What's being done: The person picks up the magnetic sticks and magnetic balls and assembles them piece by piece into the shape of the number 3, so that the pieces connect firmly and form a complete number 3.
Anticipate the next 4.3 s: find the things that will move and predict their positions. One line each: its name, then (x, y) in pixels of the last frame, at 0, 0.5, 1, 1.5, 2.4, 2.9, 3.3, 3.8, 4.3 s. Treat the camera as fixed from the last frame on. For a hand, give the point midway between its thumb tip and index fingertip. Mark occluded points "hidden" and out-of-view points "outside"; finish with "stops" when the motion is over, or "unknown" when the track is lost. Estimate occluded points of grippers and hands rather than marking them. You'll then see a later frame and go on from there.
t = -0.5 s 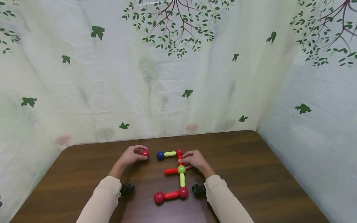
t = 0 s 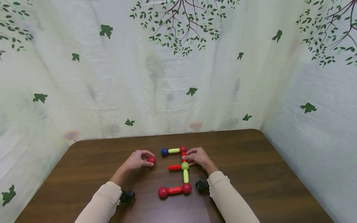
red magnetic ball: (152, 160) (156, 169) (162, 168) stops
left hand: (149, 161) (153, 170) (158, 169) (161, 168) (161, 168) (159, 172) (161, 191) stops

